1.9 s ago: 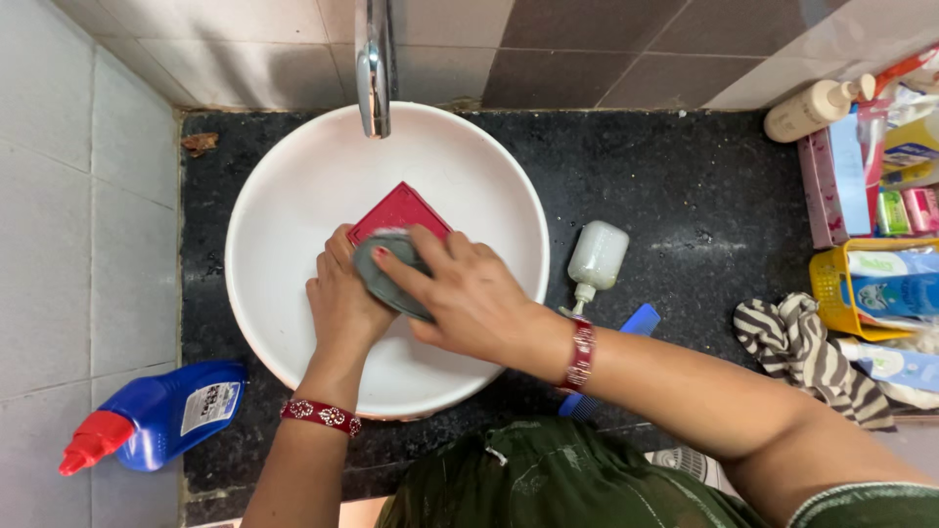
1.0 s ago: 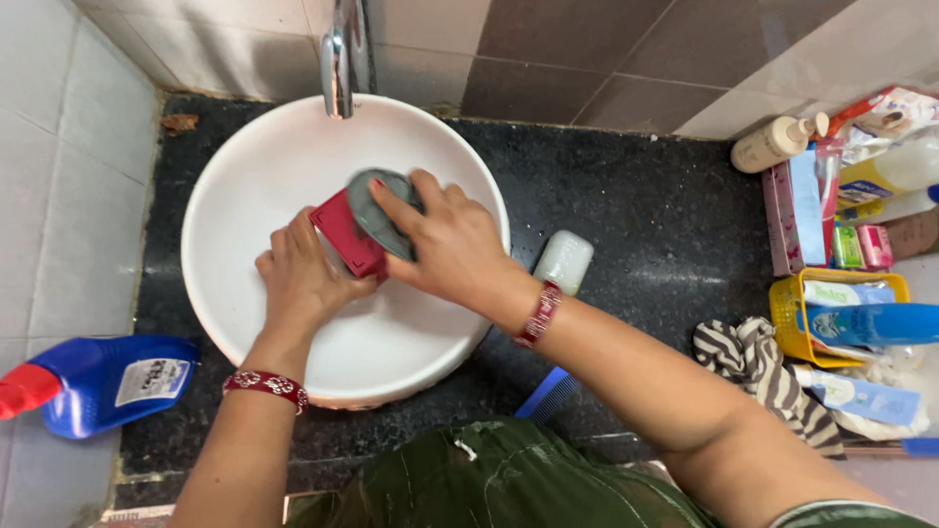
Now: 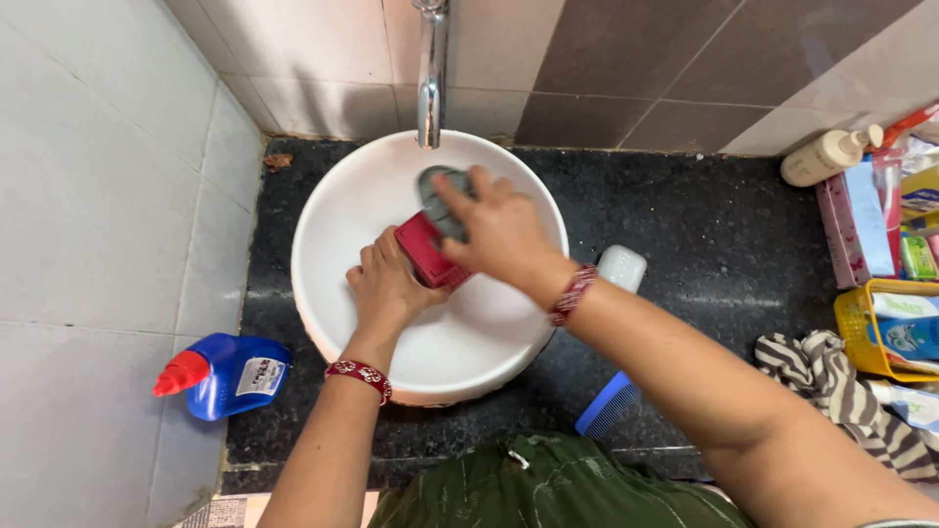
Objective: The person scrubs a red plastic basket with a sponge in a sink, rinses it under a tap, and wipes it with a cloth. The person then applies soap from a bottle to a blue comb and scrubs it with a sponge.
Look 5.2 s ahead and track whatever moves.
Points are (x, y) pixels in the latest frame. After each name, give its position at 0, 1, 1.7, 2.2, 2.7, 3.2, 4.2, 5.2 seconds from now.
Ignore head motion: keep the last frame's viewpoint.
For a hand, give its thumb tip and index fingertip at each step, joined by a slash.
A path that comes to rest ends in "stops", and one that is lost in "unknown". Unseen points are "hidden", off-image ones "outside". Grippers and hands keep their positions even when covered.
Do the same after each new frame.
red plastic basket: (433, 249) (414, 214) (439, 218) (429, 215) (421, 211) (421, 212) (421, 223) (428, 226)
grey oval scrubbing sponge: (448, 201) (501, 264) hidden hidden hidden hidden hidden hidden
left hand: (449, 301)/(393, 229) (379, 226)/(405, 214) (410, 226)/(417, 221) (401, 225)/(410, 220) (394, 224)/(408, 221) (398, 221)/(407, 218) (391, 228)/(373, 210) (404, 230)/(371, 221)
right hand: (450, 249)/(435, 185) (517, 278)/(509, 238) (446, 280)/(444, 252) (444, 269)/(442, 246) (442, 259)/(439, 239) (439, 257)/(435, 238) (433, 272)/(427, 252) (438, 280)/(438, 255)

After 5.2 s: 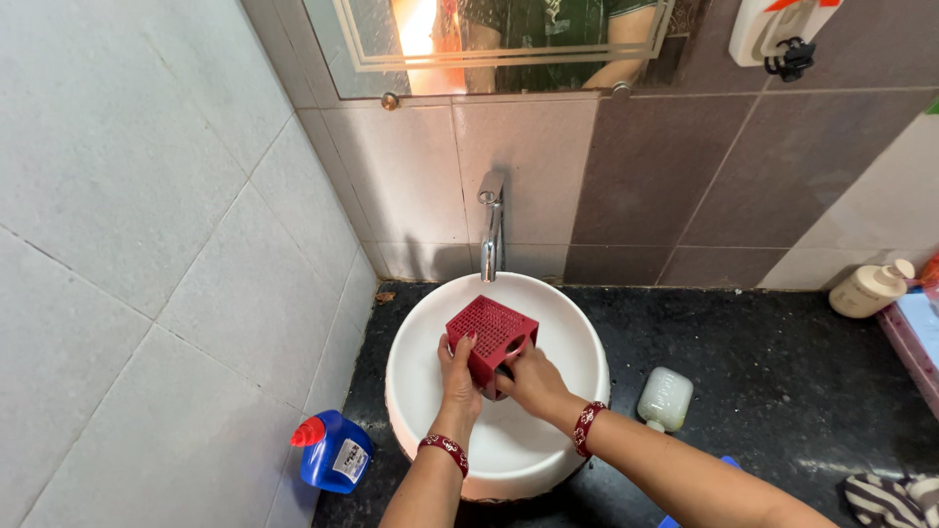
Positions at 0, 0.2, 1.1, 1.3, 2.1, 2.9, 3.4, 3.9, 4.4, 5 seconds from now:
red plastic basket: (491, 336) (481, 335) (474, 330) (499, 334) (504, 339) (505, 339) (474, 332) (468, 341) (488, 340) (492, 340)
grey oval scrubbing sponge: hidden (500, 380) (504, 364) hidden hidden hidden (494, 362) (504, 377) (517, 364) (509, 365)
left hand: (472, 337)/(448, 333) (460, 335)/(434, 338) (448, 330)/(453, 326) (474, 335)/(472, 331) (477, 339)/(483, 338) (476, 338)/(481, 336) (441, 327)/(459, 322) (442, 335)/(440, 341) (464, 335)/(458, 333) (466, 337)/(466, 333)
right hand: (499, 379)/(500, 359) (496, 381)/(493, 358) (518, 398)/(507, 361) (507, 384)/(504, 355) (515, 392)/(512, 362) (508, 397)/(509, 367) (499, 386)/(495, 353) (531, 407)/(513, 376) (537, 395)/(525, 362) (520, 396)/(510, 366)

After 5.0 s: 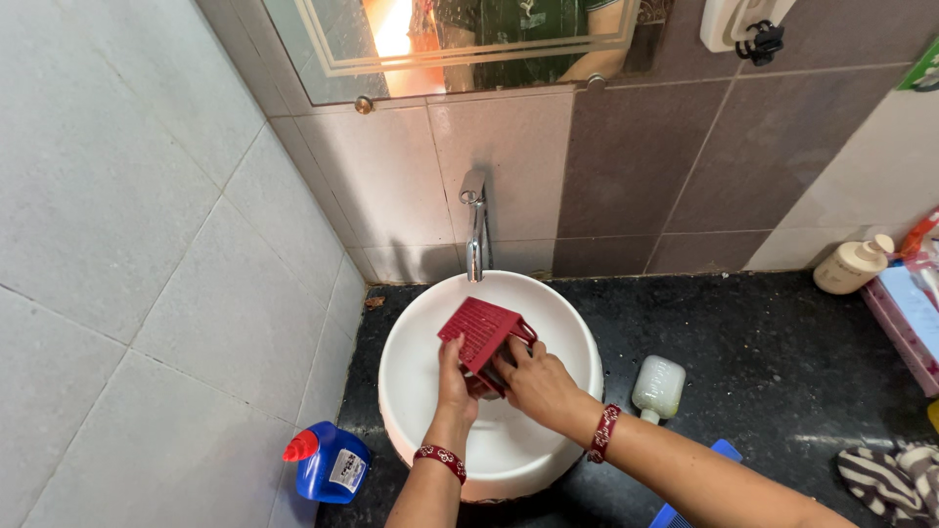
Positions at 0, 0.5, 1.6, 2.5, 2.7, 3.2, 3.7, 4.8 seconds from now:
red plastic basket: (484, 337) (473, 335) (472, 341) (487, 346) (492, 349) (459, 338) (490, 336) (479, 348)
grey oval scrubbing sponge: (503, 361) (495, 369) (494, 368) (500, 368) (492, 360) (533, 399) (486, 391) (486, 391)
chrome tap lever handle: (471, 188) (471, 188) (471, 188) (471, 188) (471, 188) (471, 188) (468, 187) (487, 172)
left hand: (458, 336)/(459, 332) (444, 334)/(444, 330) (443, 339)/(432, 342) (446, 340)/(479, 350) (457, 343)/(482, 351) (445, 338)/(413, 339) (466, 316)/(467, 300) (501, 301)/(501, 302)
right hand: (515, 392)/(503, 362) (525, 399)/(505, 368) (517, 400)/(503, 369) (528, 407)/(508, 374) (512, 381)/(490, 353) (540, 389)/(528, 356) (453, 217)/(464, 200) (464, 305)/(458, 306)

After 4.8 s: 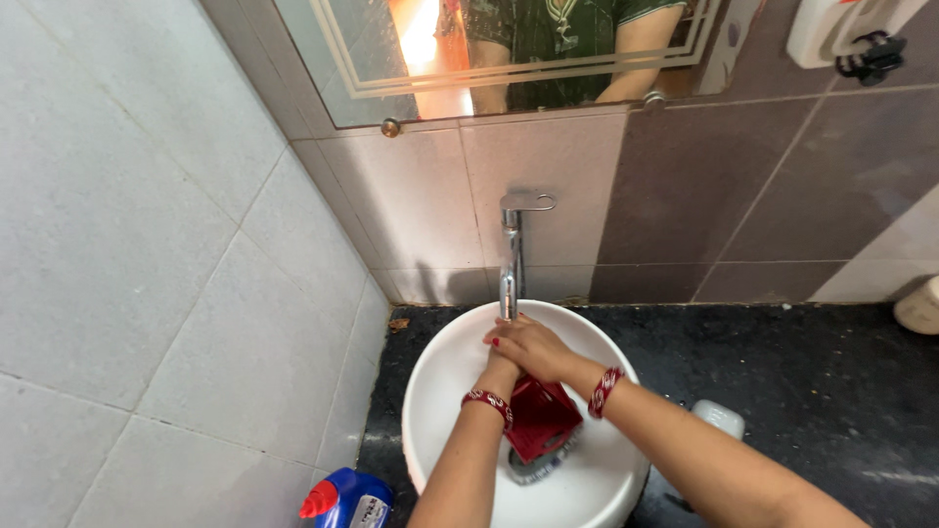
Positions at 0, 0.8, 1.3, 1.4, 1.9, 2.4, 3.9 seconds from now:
left hand: (534, 333)/(534, 333) (515, 303)/(512, 315) (537, 325)/(533, 307) (528, 301)/(530, 313) (510, 278)/(527, 271) (521, 290)/(522, 308) (528, 332)/(529, 353)
right hand: (498, 343)/(491, 342) (500, 321)/(482, 340) (540, 290)/(509, 312) (540, 289)/(501, 306) (513, 304)/(498, 299) (535, 293)/(487, 314) (501, 319)/(492, 337)

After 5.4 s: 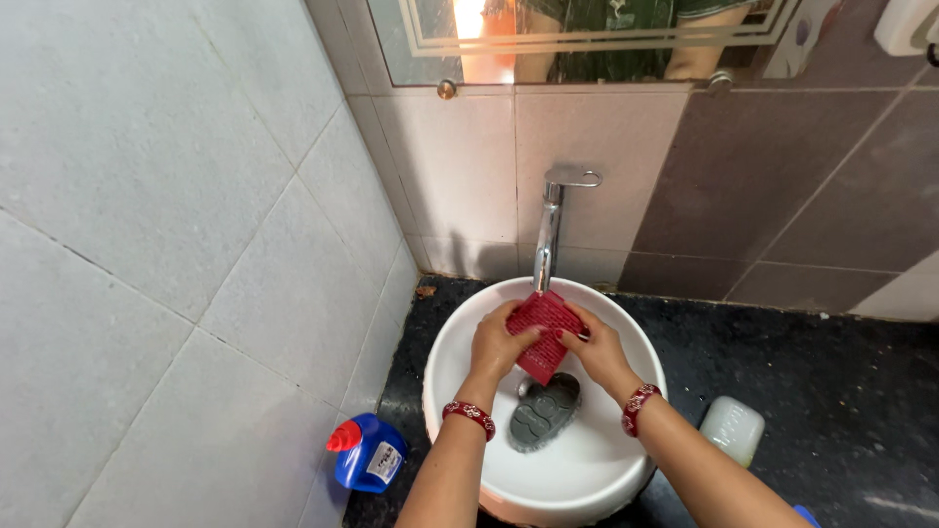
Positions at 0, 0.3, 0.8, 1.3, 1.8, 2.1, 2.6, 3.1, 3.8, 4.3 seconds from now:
left hand: (540, 330)/(524, 305) (538, 328)/(518, 326) (532, 330)/(515, 312) (518, 321)/(509, 299) (535, 329)/(514, 294) (527, 322)/(514, 293) (553, 350)/(534, 296) (543, 331)/(542, 300) (502, 320)/(503, 300) (517, 314)/(480, 285)
right hand: (559, 333)/(564, 302) (561, 320)/(577, 282) (549, 333)/(545, 298) (568, 313)/(568, 322) (576, 321)/(570, 313) (548, 336)/(552, 314) (581, 312)/(570, 313) (574, 319)/(564, 324) (538, 345)/(539, 310) (573, 313)/(570, 292)

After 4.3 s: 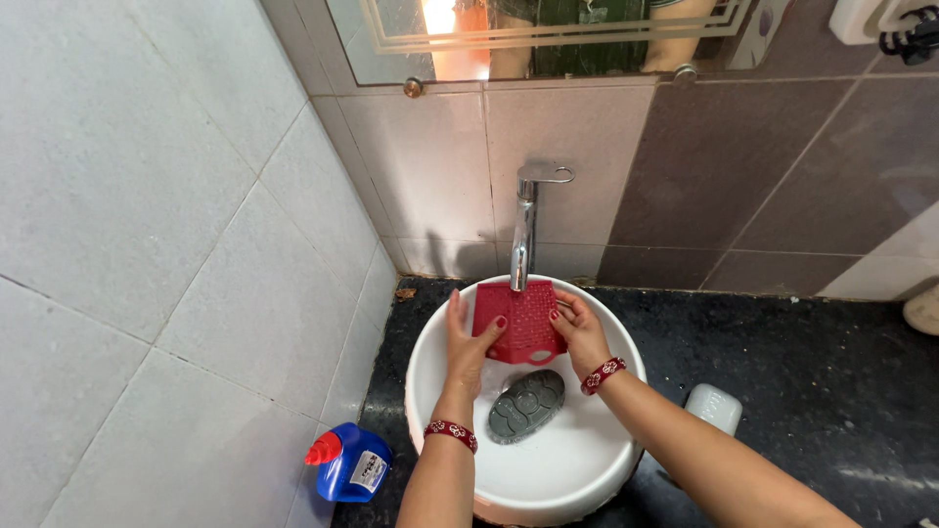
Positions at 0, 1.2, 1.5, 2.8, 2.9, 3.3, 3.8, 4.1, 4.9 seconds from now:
red plastic basket: (519, 321) (511, 327) (511, 325) (529, 320) (534, 323) (530, 321) (531, 315) (523, 322) (529, 338)
left hand: (498, 318)/(460, 291) (502, 324)/(476, 303) (501, 329)/(476, 298) (507, 324)/(463, 296) (520, 331)/(509, 310) (510, 325)/(502, 304) (513, 323)/(498, 293) (508, 326)/(496, 307) (525, 342)/(478, 300)
right hand: (555, 314)/(550, 293) (544, 324)/(533, 317) (552, 313)/(550, 315) (573, 309)/(563, 298) (576, 309)/(566, 297) (556, 311)/(567, 290) (573, 304)/(560, 297) (570, 303)/(558, 302) (561, 311)/(555, 295)

